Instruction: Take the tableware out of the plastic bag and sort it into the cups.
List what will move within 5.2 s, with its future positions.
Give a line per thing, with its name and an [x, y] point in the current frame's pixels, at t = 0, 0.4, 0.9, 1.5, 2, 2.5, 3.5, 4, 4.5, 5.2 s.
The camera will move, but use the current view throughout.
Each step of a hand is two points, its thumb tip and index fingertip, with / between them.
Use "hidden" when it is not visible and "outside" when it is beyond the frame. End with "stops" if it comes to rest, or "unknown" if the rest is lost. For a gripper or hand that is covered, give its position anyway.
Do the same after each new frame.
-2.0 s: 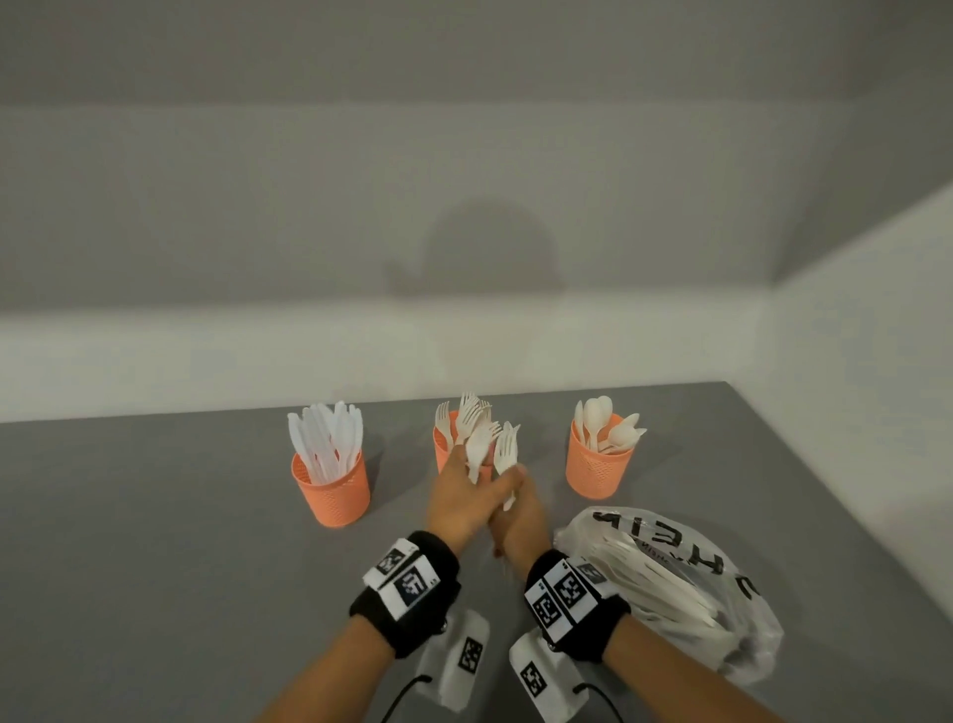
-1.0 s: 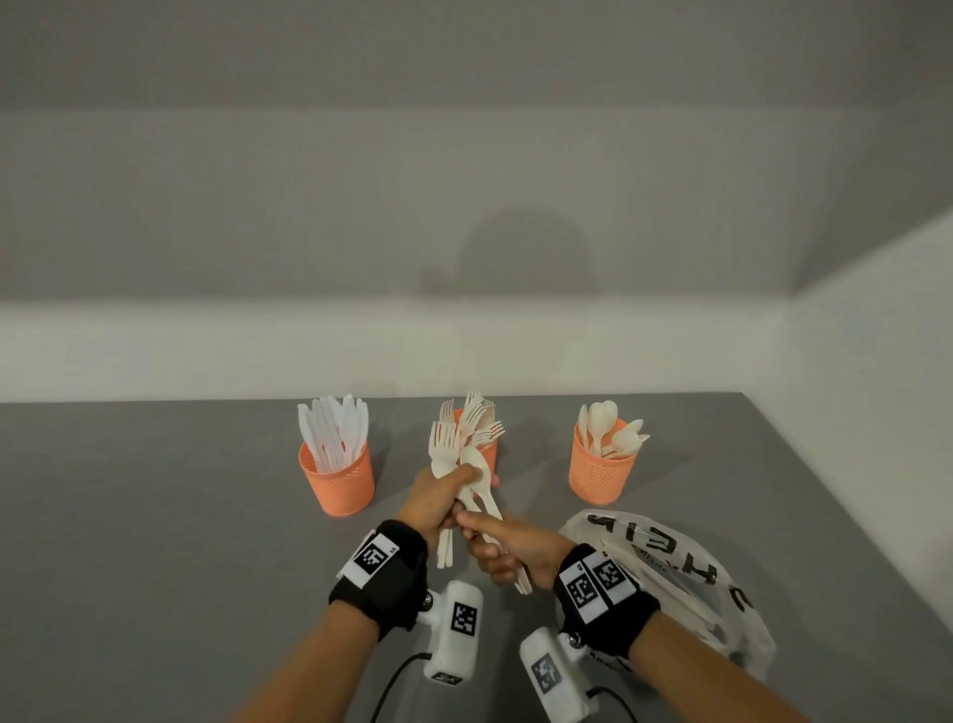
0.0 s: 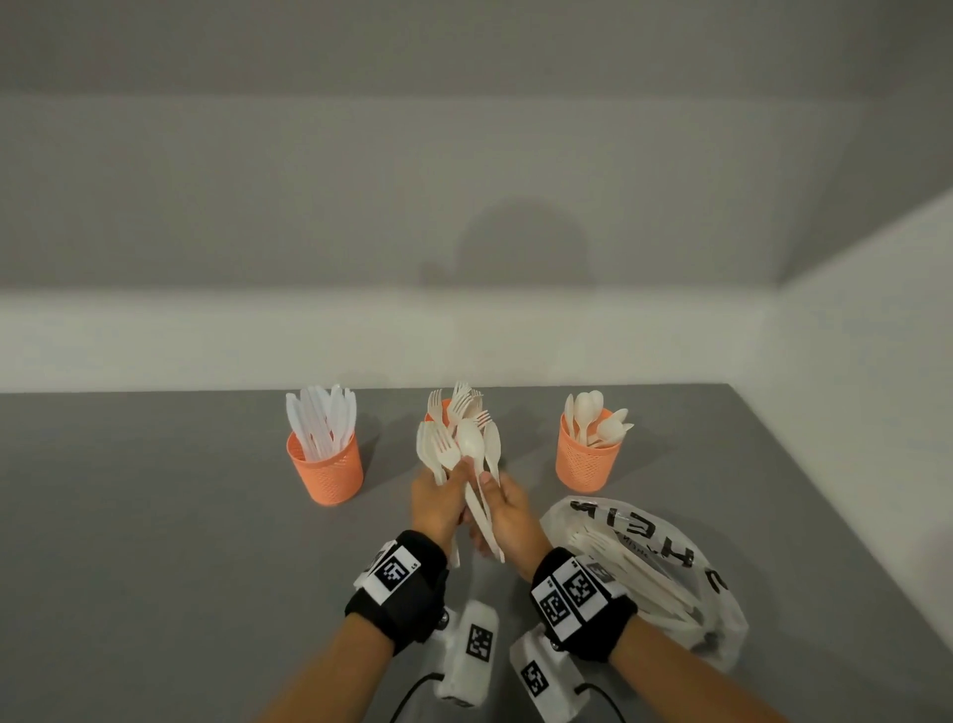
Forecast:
white printed plastic bag: [652, 575] [652, 575] [652, 575] [652, 575] [652, 575] [652, 575] [652, 575] [634, 583] [622, 593] [616, 573]
bunch of white plastic forks: [439, 477] [438, 456] [475, 420] [428, 358] [438, 388] [463, 409] hidden hidden hidden hidden
small bunch of white plastic spoons: [481, 480] [495, 471] [534, 455] [632, 354] [612, 394] [584, 411] hidden hidden hidden hidden
large bunch of white cutlery, mostly spoons: hidden hidden hidden hidden hidden hidden hidden hidden [594, 568] [587, 543]
left hand: [465, 458]/[471, 469] [467, 432]/[466, 453] [510, 410]/[511, 418] [432, 336]/[455, 374] [451, 369]/[452, 388] [456, 387]/[454, 379] [484, 403]/[459, 382] [559, 484]/[570, 478] [559, 562]/[576, 520] [551, 539]/[575, 503]
right hand: [483, 470]/[468, 486] [491, 467]/[474, 462] [520, 445]/[505, 446] [630, 353]/[621, 336] [612, 386]/[602, 389] [587, 398]/[575, 389] [580, 399]/[580, 383] [570, 487]/[575, 500] [617, 628]/[602, 531] [598, 581]/[587, 532]

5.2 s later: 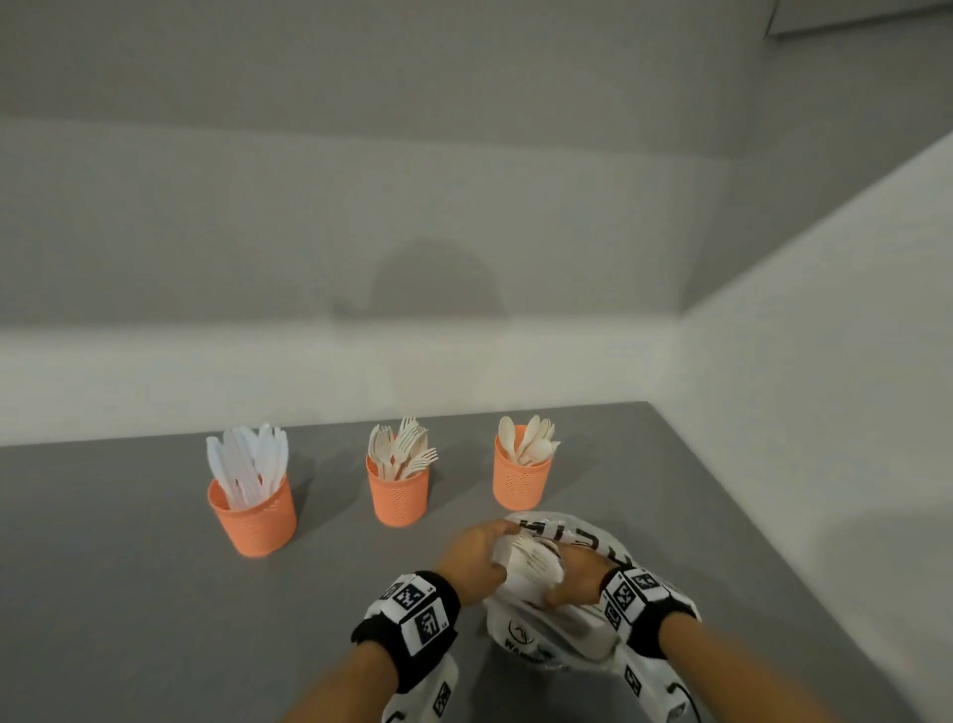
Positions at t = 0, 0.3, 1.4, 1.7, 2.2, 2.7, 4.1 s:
white printed plastic bag: [557, 593] [555, 592] [560, 610] [578, 597] stops
large bunch of white cutlery, mostly spoons: [530, 566] [526, 566] [585, 488] [513, 457] [426, 469] [418, 489] [397, 502]
left hand: [495, 566]/[517, 527] [490, 559]/[508, 523] [497, 512]/[514, 519] [442, 511]/[486, 534] [434, 549]/[449, 520] [441, 537]/[423, 572] [344, 478]/[359, 485]
right hand: [542, 604]/[529, 555] [521, 583]/[519, 528] [553, 495]/[554, 468] [484, 444]/[495, 437] [395, 485]/[400, 484] [372, 506]/[367, 509] [364, 505]/[355, 518]

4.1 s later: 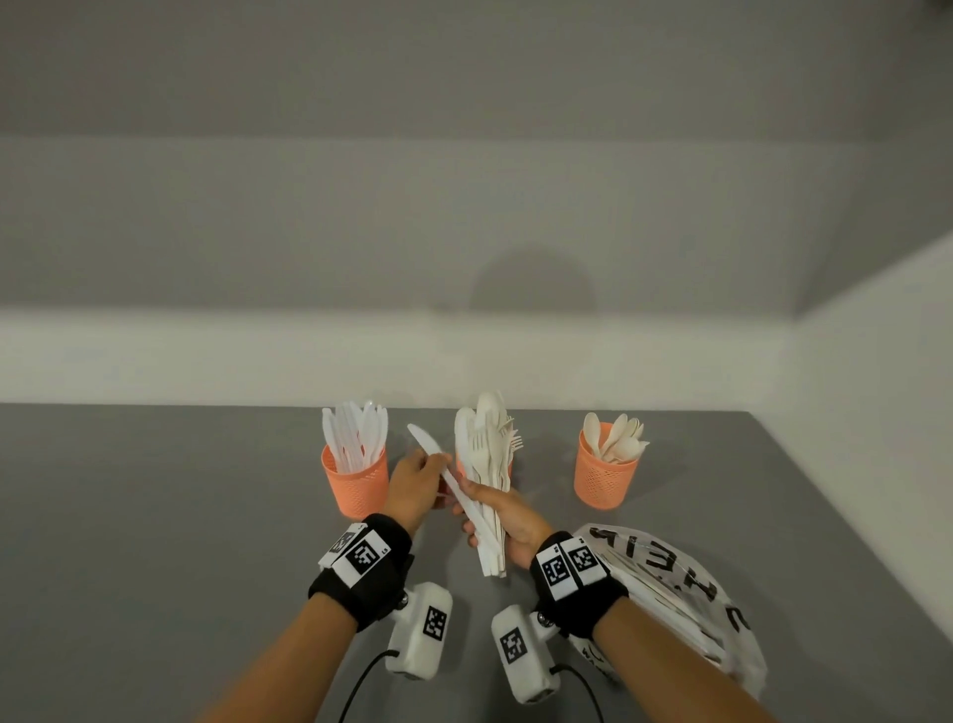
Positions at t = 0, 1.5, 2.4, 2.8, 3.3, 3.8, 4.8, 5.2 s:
bunch of white plastic knives: [445, 473] [433, 434] [448, 461] [376, 460] [331, 384] [352, 430] hidden hidden
left hand: [440, 454]/[453, 462] [464, 433]/[458, 447] [470, 436]/[476, 457] [383, 424]/[387, 434] [346, 360]/[352, 400] [367, 423]/[365, 436] [478, 470]/[500, 487] [480, 452]/[512, 476]
right hand: [457, 480]/[448, 491] [466, 507]/[450, 500] [471, 459]/[461, 479] [476, 486]/[480, 482] [471, 470]/[481, 487] [473, 469]/[480, 487] [481, 478]/[469, 474] [475, 496]/[475, 469]

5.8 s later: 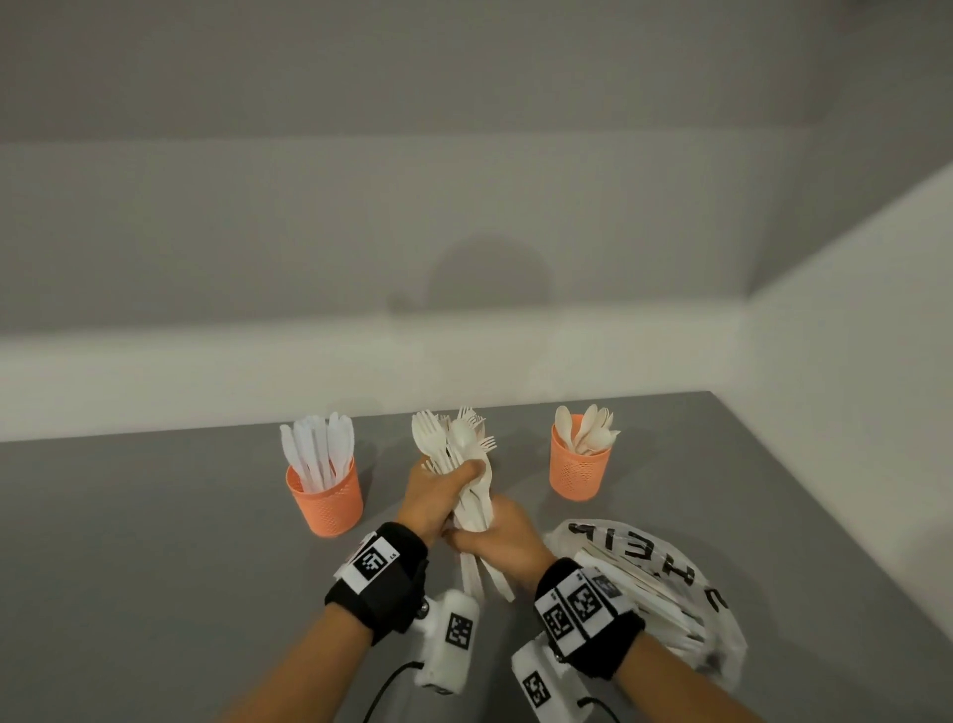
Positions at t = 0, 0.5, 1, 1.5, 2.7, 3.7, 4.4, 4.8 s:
large bunch of white cutlery, mostly spoons: [474, 499] [486, 504] [495, 510] [503, 512] [459, 483] [469, 486] [500, 486] [506, 490]
bunch of white plastic forks: hidden hidden hidden hidden hidden hidden [438, 441] [451, 425]
left hand: [481, 468]/[476, 456] [456, 421]/[448, 417] [448, 420]/[454, 406] [470, 443]/[466, 452] [298, 404]/[297, 372] [453, 462]/[455, 493] [470, 420]/[466, 443] [476, 406]/[477, 430]
right hand: [449, 534]/[442, 511] [453, 511]/[448, 504] [461, 511]/[470, 514] [464, 514]/[474, 518] [432, 483]/[441, 493] [447, 482]/[439, 488] [479, 477]/[468, 490] [484, 478]/[468, 489]

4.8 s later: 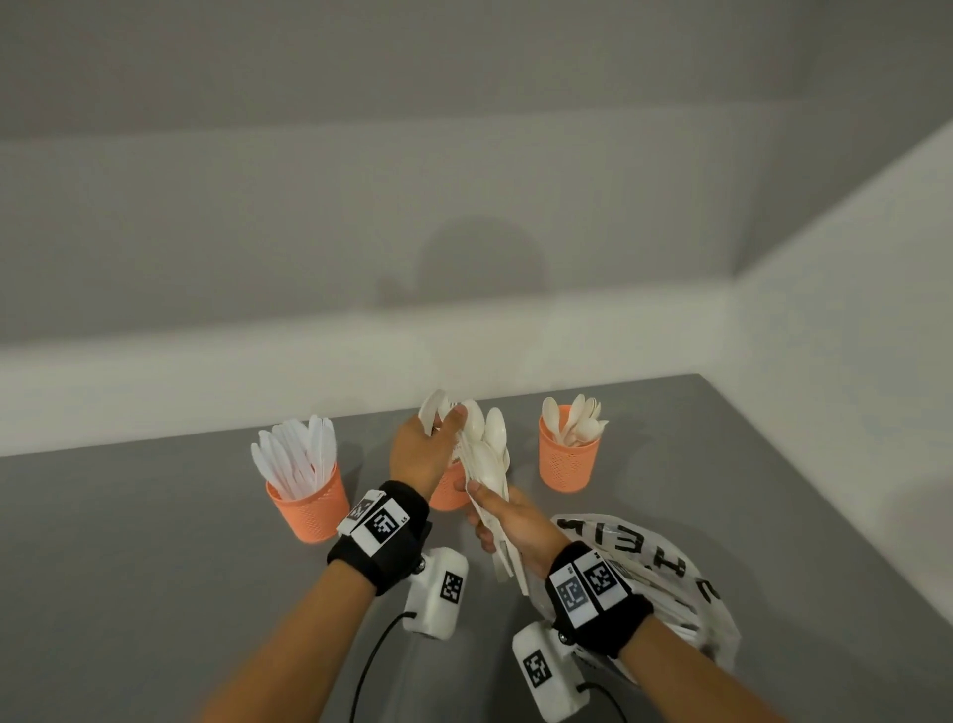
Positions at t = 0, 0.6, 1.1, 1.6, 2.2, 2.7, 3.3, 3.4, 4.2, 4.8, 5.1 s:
large bunch of white cutlery, mostly spoons: [491, 489] [496, 494] [483, 497] [469, 515] [493, 485] [488, 483] [511, 474] [511, 474] [502, 488] [494, 501] [499, 500]
bunch of white plastic forks: [432, 425] [422, 490] [427, 493] [417, 495] [408, 484] [431, 477] [438, 484] [446, 484] [420, 454] [418, 462] [410, 405]
left hand: [458, 404]/[460, 428] [460, 453]/[450, 478] [447, 457]/[460, 476] [470, 456]/[455, 481] [422, 422]/[438, 450] [469, 451]/[468, 464] [456, 441]/[471, 460] [469, 427]/[482, 464] [453, 434]/[448, 451] [460, 429]/[462, 439] [445, 410]/[436, 420]
right hand: [468, 478]/[452, 489] [476, 467]/[463, 494] [462, 481]/[445, 509] [424, 522]/[450, 546] [471, 465]/[472, 488] [465, 464]/[461, 501] [490, 458]/[470, 468] [488, 455]/[470, 478] [472, 482]/[453, 480] [461, 484]/[461, 513] [467, 499]/[475, 516]

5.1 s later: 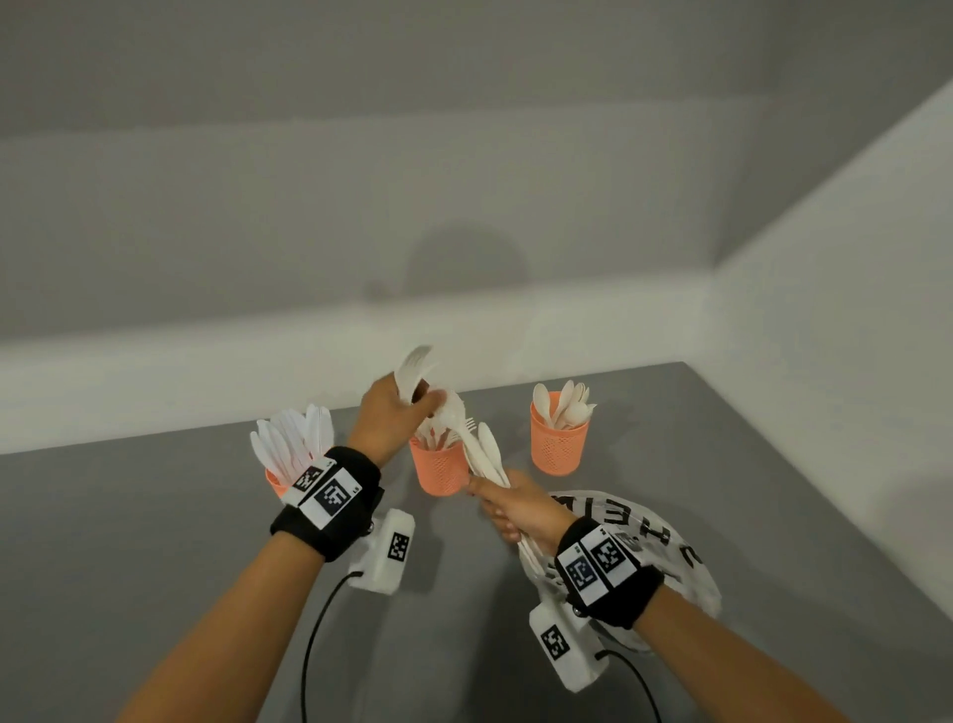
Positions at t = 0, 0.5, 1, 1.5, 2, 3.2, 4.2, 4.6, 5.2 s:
white printed plastic bag: [637, 561] [637, 561] [637, 561] [637, 561] [637, 561] [637, 561] [616, 572] [603, 543] [595, 537]
large bunch of white cutlery, mostly spoons: [493, 477] [498, 447] [609, 330] [580, 361] [570, 385] [561, 414] hidden hidden hidden
bunch of white plastic forks: [407, 388] [456, 419] [378, 405] [396, 376] [417, 396] [447, 419] hidden hidden hidden
handful of mixed white cutlery: hidden hidden hidden hidden hidden hidden [580, 560] [564, 533] [565, 533]
left hand: [439, 392]/[431, 401] [488, 406]/[484, 396] [395, 358]/[401, 397] [400, 349]/[422, 377] [424, 374]/[424, 377] [471, 403]/[431, 378] [545, 553]/[560, 511] [535, 519]/[550, 483] [520, 511]/[540, 483]
right hand: [462, 476]/[470, 492] [473, 446]/[473, 454] [579, 311]/[596, 328] [560, 338]/[566, 359] [549, 366]/[553, 386] [528, 378]/[549, 360] [605, 610]/[590, 516] [583, 577]/[578, 521] [568, 575]/[566, 530]

